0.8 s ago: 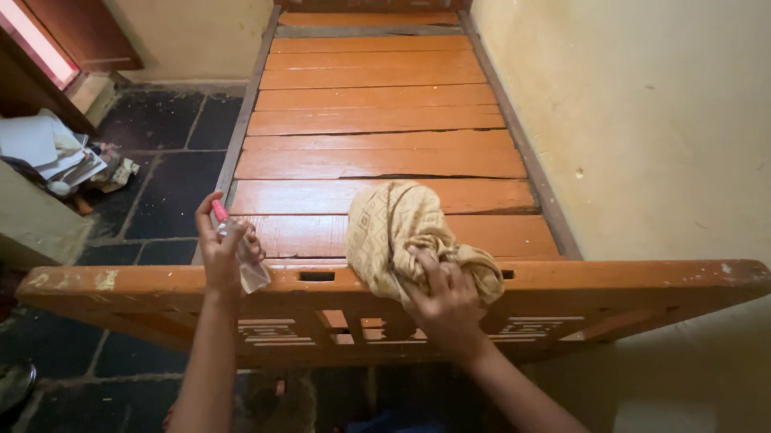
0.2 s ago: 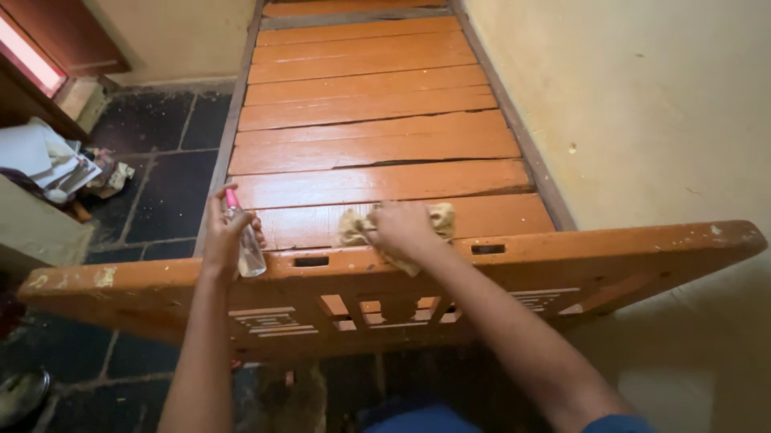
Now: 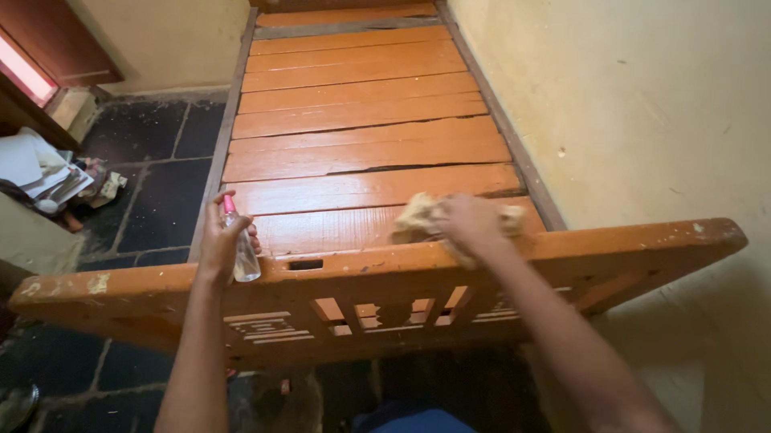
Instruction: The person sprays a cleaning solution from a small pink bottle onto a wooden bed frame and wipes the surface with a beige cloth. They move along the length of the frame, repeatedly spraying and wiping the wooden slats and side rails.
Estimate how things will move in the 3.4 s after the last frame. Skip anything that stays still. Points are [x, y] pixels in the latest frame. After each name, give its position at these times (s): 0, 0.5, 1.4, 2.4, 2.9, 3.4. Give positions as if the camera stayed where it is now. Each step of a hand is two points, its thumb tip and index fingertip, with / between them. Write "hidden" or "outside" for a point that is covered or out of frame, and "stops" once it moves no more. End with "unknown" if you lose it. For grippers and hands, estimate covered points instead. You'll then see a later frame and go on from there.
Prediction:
small clear spray bottle with pink nozzle: [240, 242] [240, 249] [216, 257] [231, 265] [379, 185] [471, 206]
beige patterned cloth: [455, 224] [566, 244] [636, 205] [540, 240] [531, 265] [598, 222]
left hand: [250, 217]/[234, 191] [244, 228]/[224, 195] [219, 231]/[203, 202] [226, 236]/[208, 221] [389, 169]/[369, 144] [487, 203]/[480, 182]
right hand: [432, 222]/[445, 218] [547, 257]/[551, 242] [616, 192]/[639, 181] [514, 251]/[519, 223] [529, 272]/[513, 255] [586, 206]/[595, 206]

